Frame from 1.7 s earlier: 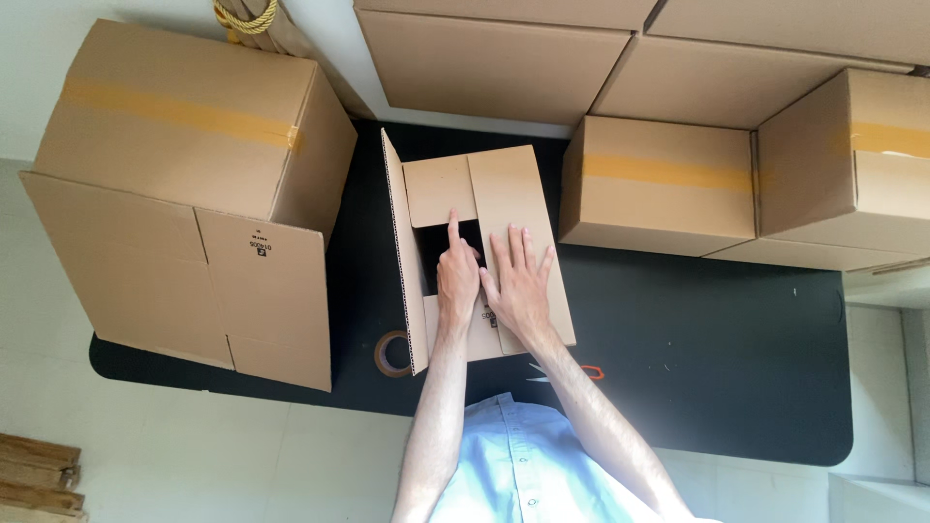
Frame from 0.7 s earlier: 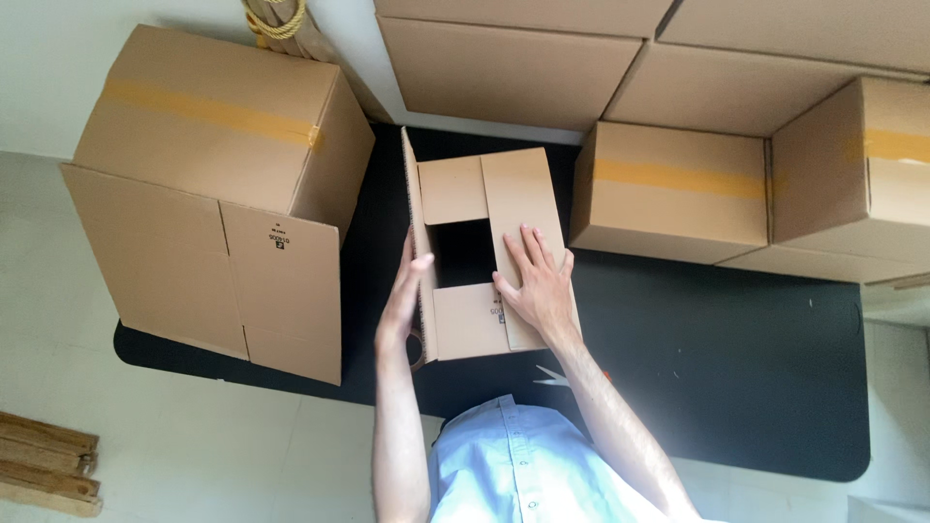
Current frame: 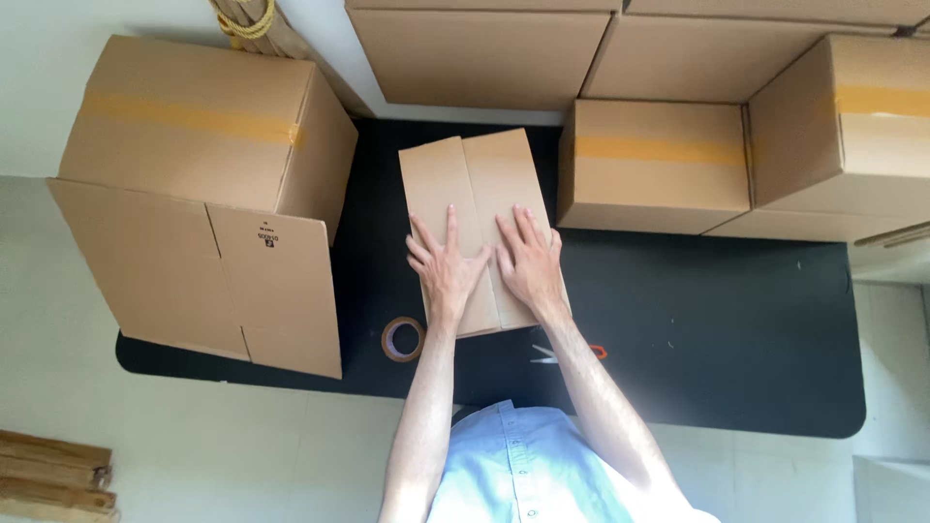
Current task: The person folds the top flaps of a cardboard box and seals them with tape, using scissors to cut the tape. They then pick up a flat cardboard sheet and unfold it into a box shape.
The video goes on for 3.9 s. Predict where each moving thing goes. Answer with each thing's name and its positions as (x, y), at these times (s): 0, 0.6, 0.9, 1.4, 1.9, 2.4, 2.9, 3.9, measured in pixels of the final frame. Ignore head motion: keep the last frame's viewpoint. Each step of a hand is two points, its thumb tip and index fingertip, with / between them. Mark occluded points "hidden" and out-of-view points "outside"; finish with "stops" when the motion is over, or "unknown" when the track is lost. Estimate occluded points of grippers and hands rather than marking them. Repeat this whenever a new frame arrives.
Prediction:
roll of brown packing tape: (403, 338) (403, 338) (403, 338) (403, 338) (403, 338) (405, 340) (403, 334) (496, 234)
left hand: (489, 248)/(452, 207) (486, 245)/(457, 213) (483, 246)/(456, 212) (473, 252)/(460, 221) (464, 259)/(450, 231) (426, 340)/(414, 334) (425, 340)/(418, 334) (510, 274)/(508, 248)
right hand: (497, 250)/(495, 218) (489, 296)/(487, 248) (494, 335)/(488, 290) (499, 335)/(502, 274) (476, 314)/(495, 261) (479, 318)/(499, 263) (484, 322)/(511, 268) (483, 317)/(533, 257)

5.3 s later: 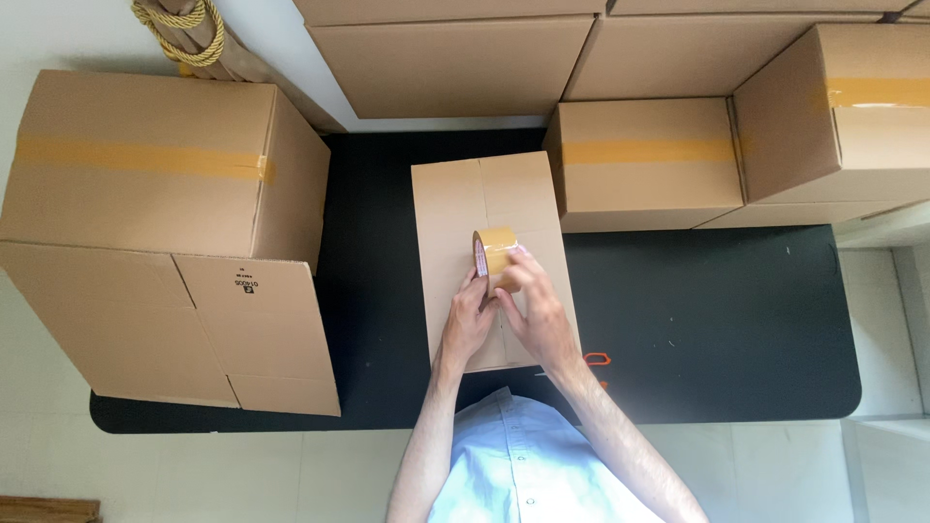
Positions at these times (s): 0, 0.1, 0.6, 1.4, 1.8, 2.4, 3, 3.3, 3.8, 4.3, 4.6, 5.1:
left hand: (507, 296)/(505, 281) (506, 294)/(504, 277) (511, 297)/(505, 282) (513, 301)/(506, 284) (511, 301)/(505, 285) (514, 302)/(508, 284) (515, 304)/(508, 292) (516, 305)/(509, 294) (516, 307)/(505, 298) stops
right hand: (499, 290)/(502, 270) (503, 289)/(524, 262) (505, 291)/(511, 269) (514, 295)/(514, 275) (515, 296)/(512, 287) (516, 294)/(514, 278) (523, 292)/(522, 277) (526, 289)/(522, 281) (532, 286)/(529, 284) (533, 285)/(529, 279) (534, 278)/(534, 278) (528, 288)/(537, 279)

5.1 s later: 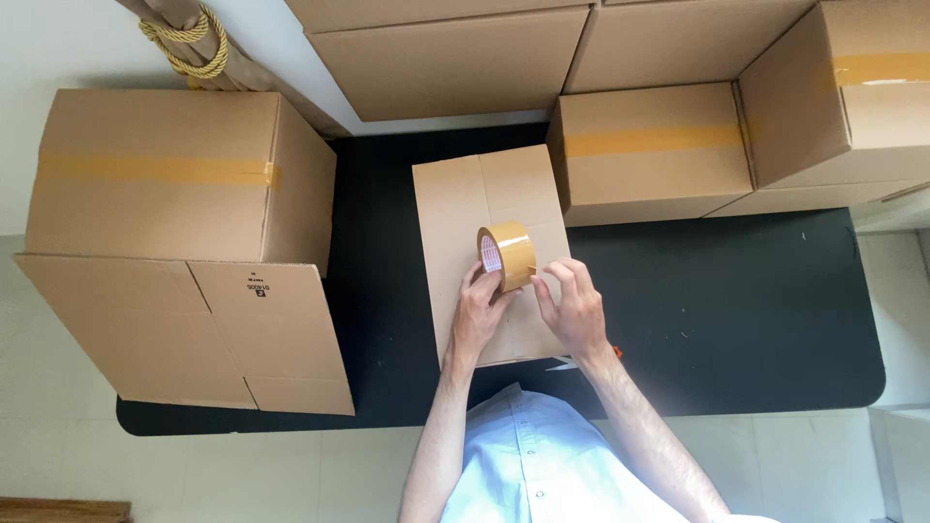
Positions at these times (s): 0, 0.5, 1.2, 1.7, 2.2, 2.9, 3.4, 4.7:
left hand: (525, 293)/(507, 293) (523, 293)/(512, 284) (525, 288)/(510, 284) (526, 291)/(511, 285) (523, 282)/(501, 283) (521, 280)/(507, 286) (518, 280)/(507, 280) (523, 283)/(510, 251)
right hand: (535, 280)/(543, 271) (535, 265)/(537, 266) (516, 278)/(529, 264) (514, 270)/(517, 266) (512, 272)/(511, 265) (517, 282)/(509, 281) (525, 284)/(516, 281) (529, 254)/(523, 253)

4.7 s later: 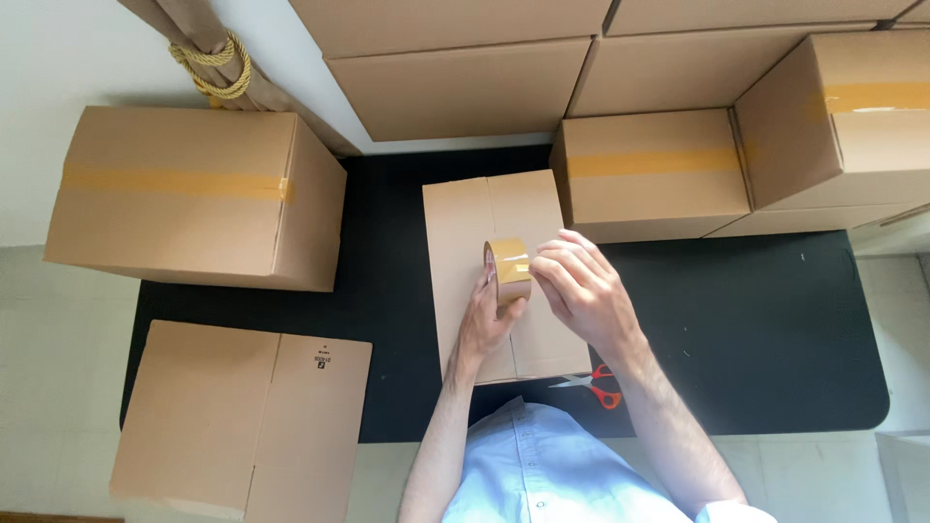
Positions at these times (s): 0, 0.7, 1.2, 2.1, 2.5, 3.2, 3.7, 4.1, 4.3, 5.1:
roll of brown packing tape: (507, 272) (501, 270) (500, 273) (500, 248) (501, 274) (503, 284) (505, 274) stops
left hand: (527, 296)/(515, 266) (514, 283)/(520, 292) (522, 287)/(525, 299) (501, 239)/(525, 264) (499, 245)/(522, 266) (497, 247)/(522, 264) (500, 252)/(527, 267) (499, 252)/(526, 267) (500, 252)/(527, 268) (513, 338)/(481, 289)
right hand: (533, 267)/(528, 265) (534, 278)/(523, 283) (521, 190)/(518, 196) (486, 101)/(490, 102) (482, 155)/(482, 146) (477, 192)/(478, 191) (482, 198)/(489, 195) (484, 151)/(478, 192) (489, 153)/(483, 195) (521, 288)/(494, 281)

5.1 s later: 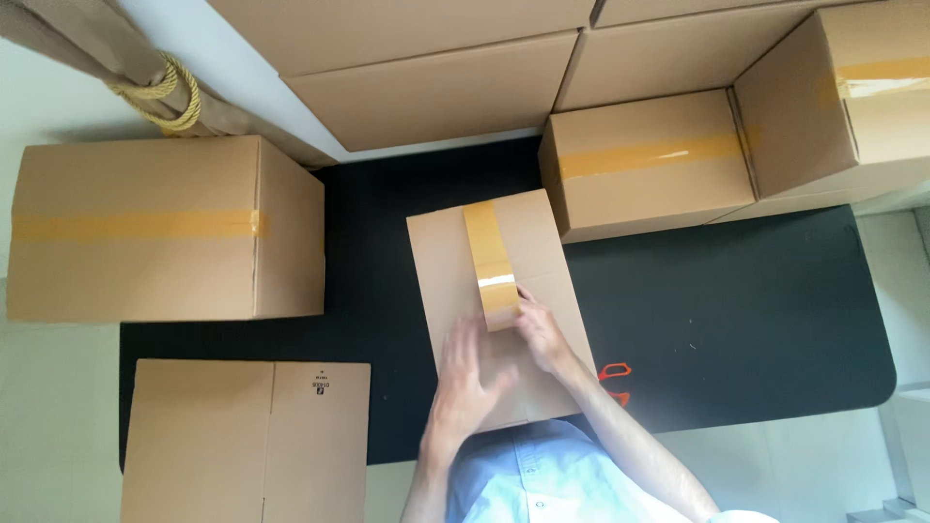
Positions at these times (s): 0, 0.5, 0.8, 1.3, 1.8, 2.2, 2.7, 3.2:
small cardboard box: (501, 311) (503, 311) (505, 306) (504, 303) (501, 303) (500, 298) (500, 295) (498, 290)
roll of brown packing tape: (498, 298) (502, 301) (505, 303) (506, 322) (513, 340) (519, 356) (525, 368) (532, 405)
left hand: (514, 369)/(477, 318) (519, 422)/(525, 365) (521, 414)/(526, 361) (520, 409)/(521, 357) (522, 406)/(518, 359) (522, 398)/(517, 351) (518, 393)/(514, 347) (520, 386)/(517, 335)
right hand: (519, 316)/(490, 305) (489, 339)/(493, 323) (491, 337)/(493, 318) (492, 354)/(493, 326) (501, 351)/(499, 351) (518, 352)/(508, 361) (508, 372)/(512, 373) (518, 411)/(517, 416)

